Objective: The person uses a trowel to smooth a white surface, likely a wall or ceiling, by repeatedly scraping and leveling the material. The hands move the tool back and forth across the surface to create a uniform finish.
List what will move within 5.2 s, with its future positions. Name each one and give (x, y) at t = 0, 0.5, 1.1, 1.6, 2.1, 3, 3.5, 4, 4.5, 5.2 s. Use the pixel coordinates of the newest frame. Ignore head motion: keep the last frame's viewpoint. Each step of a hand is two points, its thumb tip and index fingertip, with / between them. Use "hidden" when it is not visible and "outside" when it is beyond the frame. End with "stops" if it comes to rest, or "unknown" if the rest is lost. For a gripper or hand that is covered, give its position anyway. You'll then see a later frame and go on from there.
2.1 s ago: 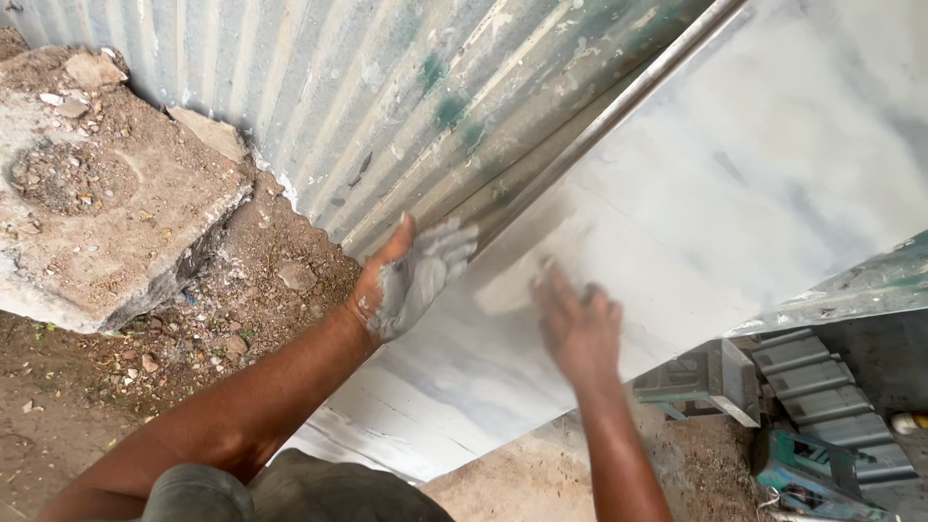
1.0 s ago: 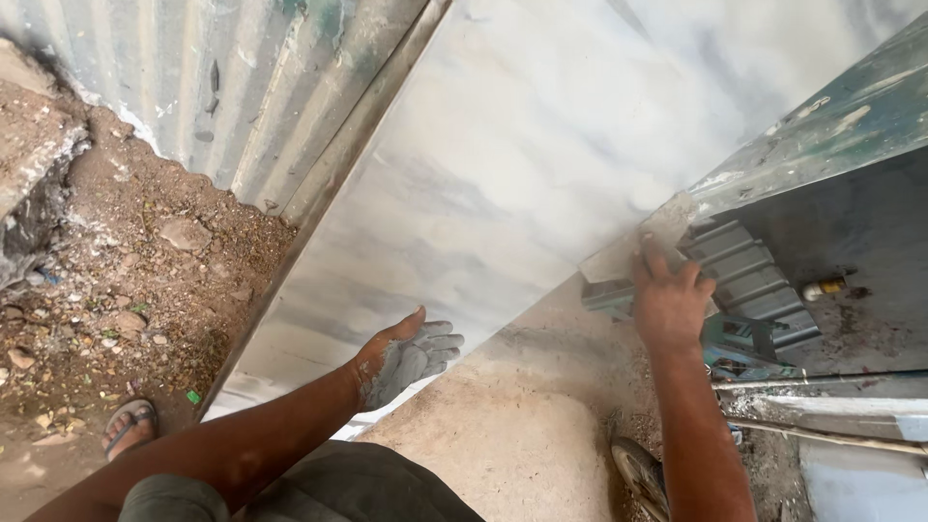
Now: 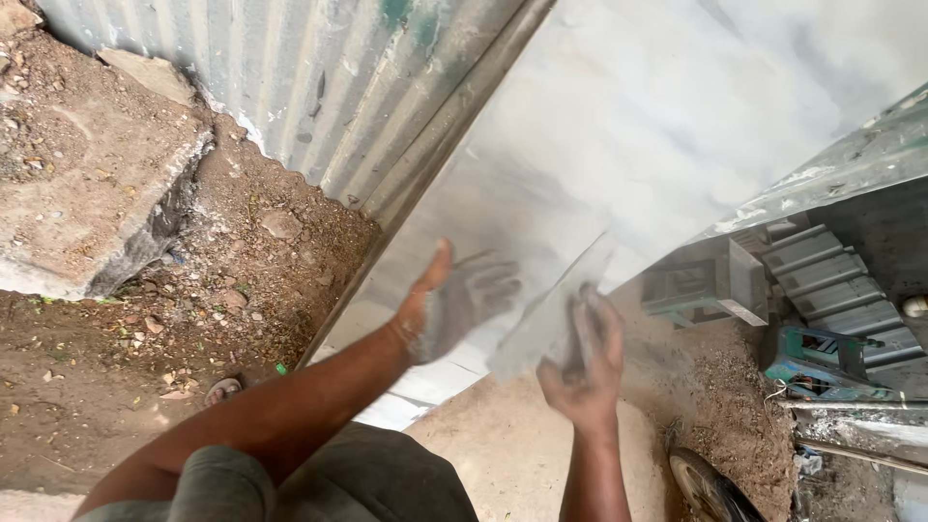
wide T-shaped putty trowel: (558, 319) (430, 333) (494, 372) (524, 192) (643, 254) (435, 238) (488, 187) (626, 261) (631, 300) (527, 269)
left hand: (435, 242)/(493, 258) (413, 166)/(494, 189) (414, 252)/(420, 260) (429, 316)/(434, 344) (458, 287)/(465, 311) (266, 103)/(360, 110) (413, 292)/(436, 323) (453, 300)/(469, 325) (472, 280)/(491, 286) (411, 210)/(479, 241)
right hand: (546, 354)/(574, 316) (451, 382)/(438, 338) (509, 405)/(489, 362) (543, 241)/(522, 212) (655, 293)/(633, 264) (454, 285)/(432, 262) (498, 245)/(490, 209) (632, 307)/(625, 275) (618, 331)/(636, 296) (508, 322)/(535, 274)

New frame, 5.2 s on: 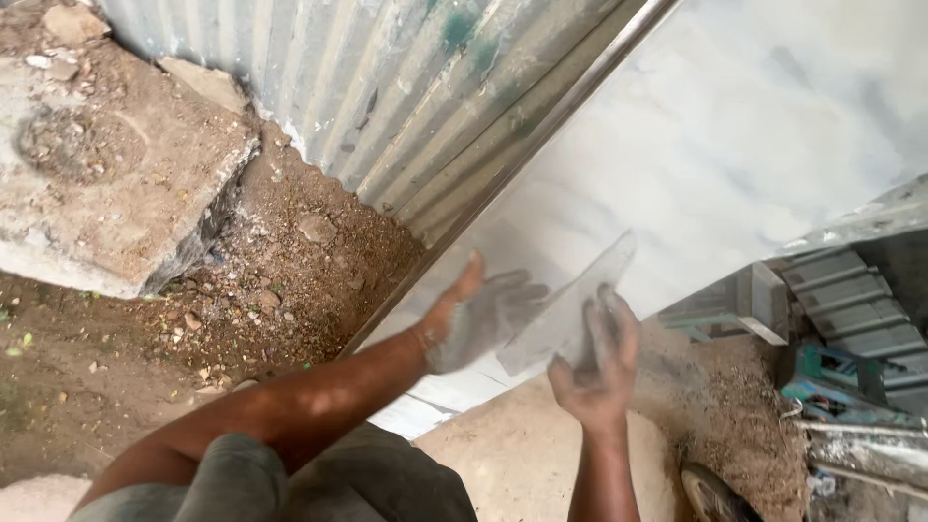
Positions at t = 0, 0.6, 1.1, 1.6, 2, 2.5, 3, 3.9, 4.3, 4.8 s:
wide T-shaped putty trowel: (571, 312) (489, 276) (426, 316) (518, 424) (515, 371) (557, 264) (400, 238) (477, 258) (502, 246) (602, 319)
left hand: (462, 252)/(519, 279) (342, 136)/(439, 144) (353, 230)/(403, 246) (529, 366)/(527, 379) (405, 308)/(394, 309) (285, 329)/(270, 352) (310, 229)/(330, 241) (352, 252)/(386, 265) (408, 321)/(418, 344) (448, 346)/(456, 366)
right hand: (551, 360)/(581, 318) (521, 306)/(495, 264) (435, 334)/(441, 325) (534, 438)/(503, 407) (553, 411)/(526, 396) (545, 256)/(561, 270) (428, 208)/(437, 212) (498, 310)/(479, 283) (520, 304)/(510, 273) (604, 364)/(597, 330)

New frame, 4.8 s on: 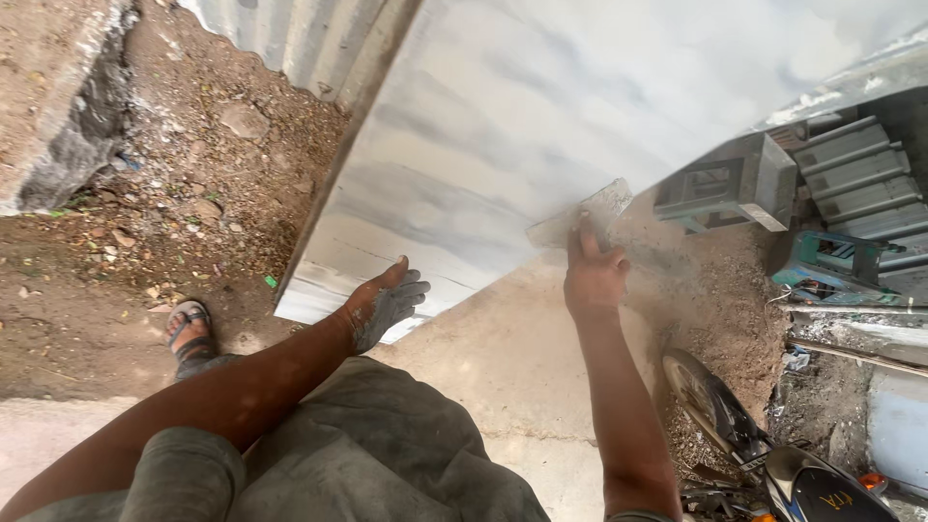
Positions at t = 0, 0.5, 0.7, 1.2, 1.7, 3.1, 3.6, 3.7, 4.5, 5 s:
wide T-shaped putty trowel: (583, 218) (582, 298) (497, 354) (502, 348) (434, 316) (492, 178) (583, 239) (584, 250) (419, 203) (444, 135)
left hand: (399, 256)/(417, 276) (456, 255)/(476, 252) (509, 276)/(526, 291) (378, 200)/(455, 226) (419, 156)/(502, 177) (303, 281)/(310, 305) (394, 281)/(381, 282) (446, 282)/(427, 264) (292, 259)/(275, 262) (346, 317)/(324, 325)
right hand: (583, 267)/(577, 230) (580, 332)/(576, 303) (523, 365)/(486, 338) (519, 397)/(516, 343) (443, 355)/(445, 320) (510, 215)/(486, 189) (584, 273)/(578, 251) (571, 286)/(572, 259) (442, 250)/(426, 221) (461, 196)/(455, 156)

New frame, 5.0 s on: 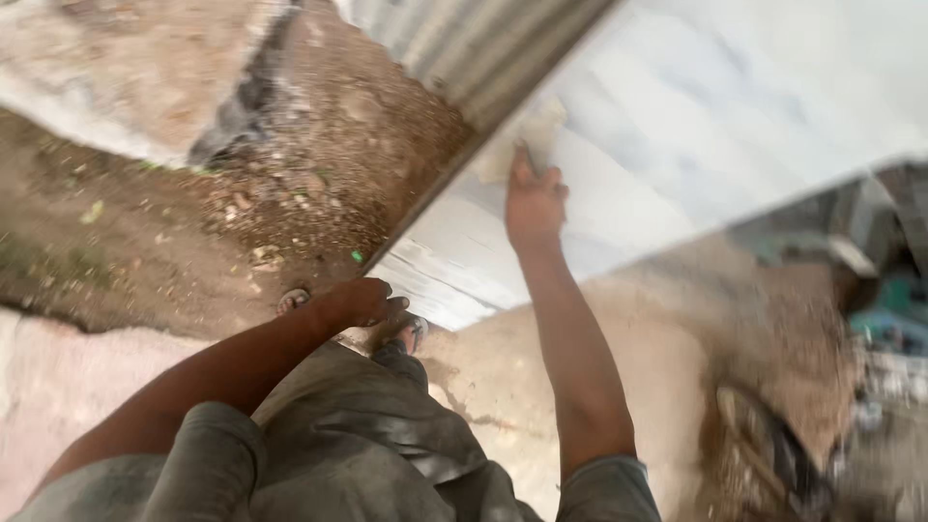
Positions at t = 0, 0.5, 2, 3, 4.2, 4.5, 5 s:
wide T-shaped putty trowel: (523, 144) (662, 254) (486, 327) (288, 269) (128, 289) (138, 334) (173, 377)
large white putty-coated door panel: (652, 130) (652, 130) (652, 130) (591, 188) (427, 294) (484, 168) (514, 189)
left hand: (411, 302)/(389, 307) (446, 318)/(415, 333) (507, 249)/(518, 237) (302, 310)/(308, 302) (182, 305)/(175, 299) (188, 345)/(180, 341) (226, 388)/(218, 384)
right hand: (531, 202)/(531, 165) (653, 290)/(659, 265) (498, 352)/(468, 311) (449, 160)/(476, 147) (553, 349)/(570, 361) (610, 281)/(613, 281) (642, 251)/(632, 213)

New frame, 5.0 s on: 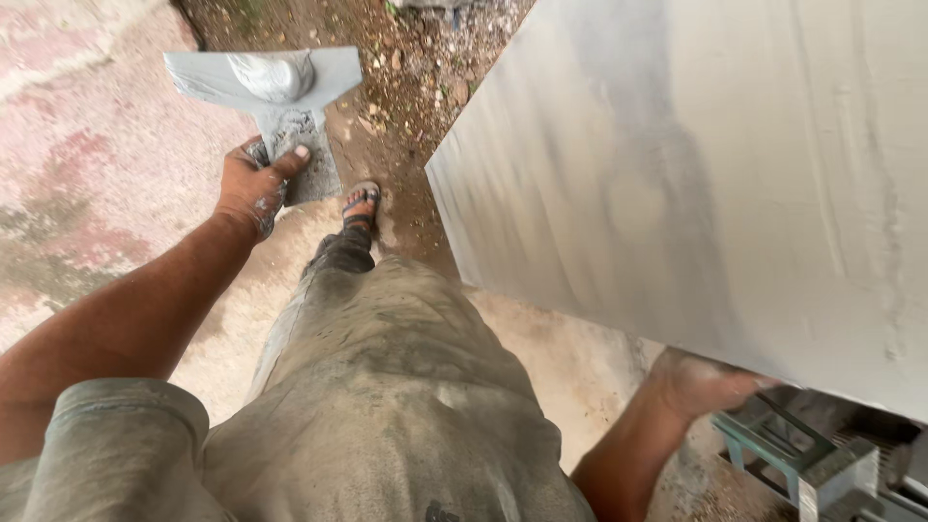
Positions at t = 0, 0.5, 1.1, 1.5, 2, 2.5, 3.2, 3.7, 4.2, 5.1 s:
wide T-shaped putty trowel: (278, 104) (260, 96) (286, 102) (312, 148) (380, 186) (543, 418) outside outside outside (590, 268)
large white putty-coated door panel: (696, 188) (711, 219) (798, 288) outside (927, 299) (907, 368) stops
left hand: (304, 150)/(302, 143) (280, 150)/(281, 136) (297, 153)/(298, 152) (314, 199)/(311, 205) (360, 241)/(366, 235) (496, 426)/(485, 411) unknown
right hand: (765, 370)/(794, 324) (682, 367)/(743, 409) outside/(758, 490) (811, 498)/(818, 419) (805, 481)/(800, 434) (530, 440)/(550, 402) (910, 380)/outside outside (674, 513)/outside (531, 276)/(587, 261)

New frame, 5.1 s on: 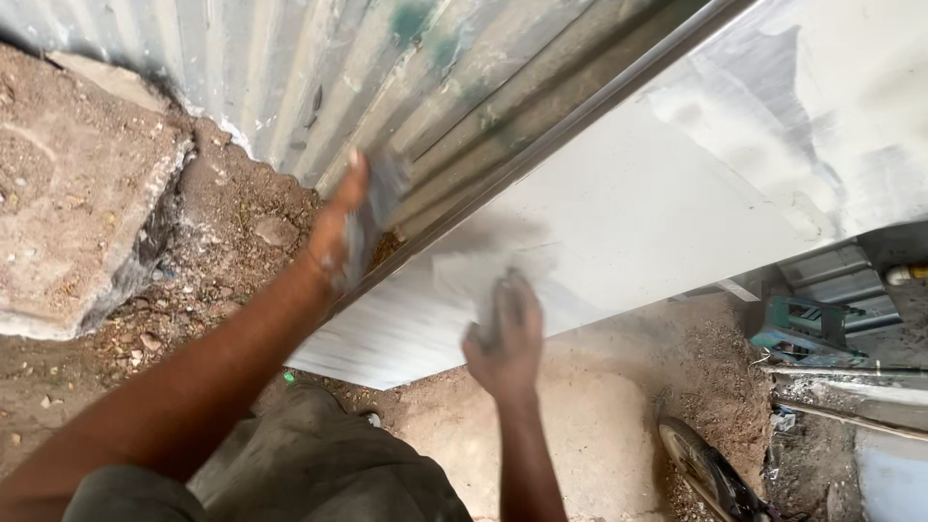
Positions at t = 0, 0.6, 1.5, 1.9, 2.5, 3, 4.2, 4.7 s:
wide T-shaped putty trowel: (497, 280) (408, 376) (622, 299) (654, 298) (637, 103) (739, 213) (525, 221) (562, 203)
left hand: (370, 153)/(410, 154) (414, 202)/(479, 208) (460, 328)/(458, 342) (478, 341)/(476, 351) (450, 331)/(449, 338) (442, 327)/(439, 335) (410, 338)/(394, 339) (442, 380)/(424, 376)
right hand: (475, 316)/(496, 278) (446, 392)/(432, 363) (623, 340)/(619, 307) (642, 330)/(645, 295) (642, 180)/(636, 127) (722, 247)/(726, 226) (545, 266)/(527, 236) (581, 261)/(569, 222)

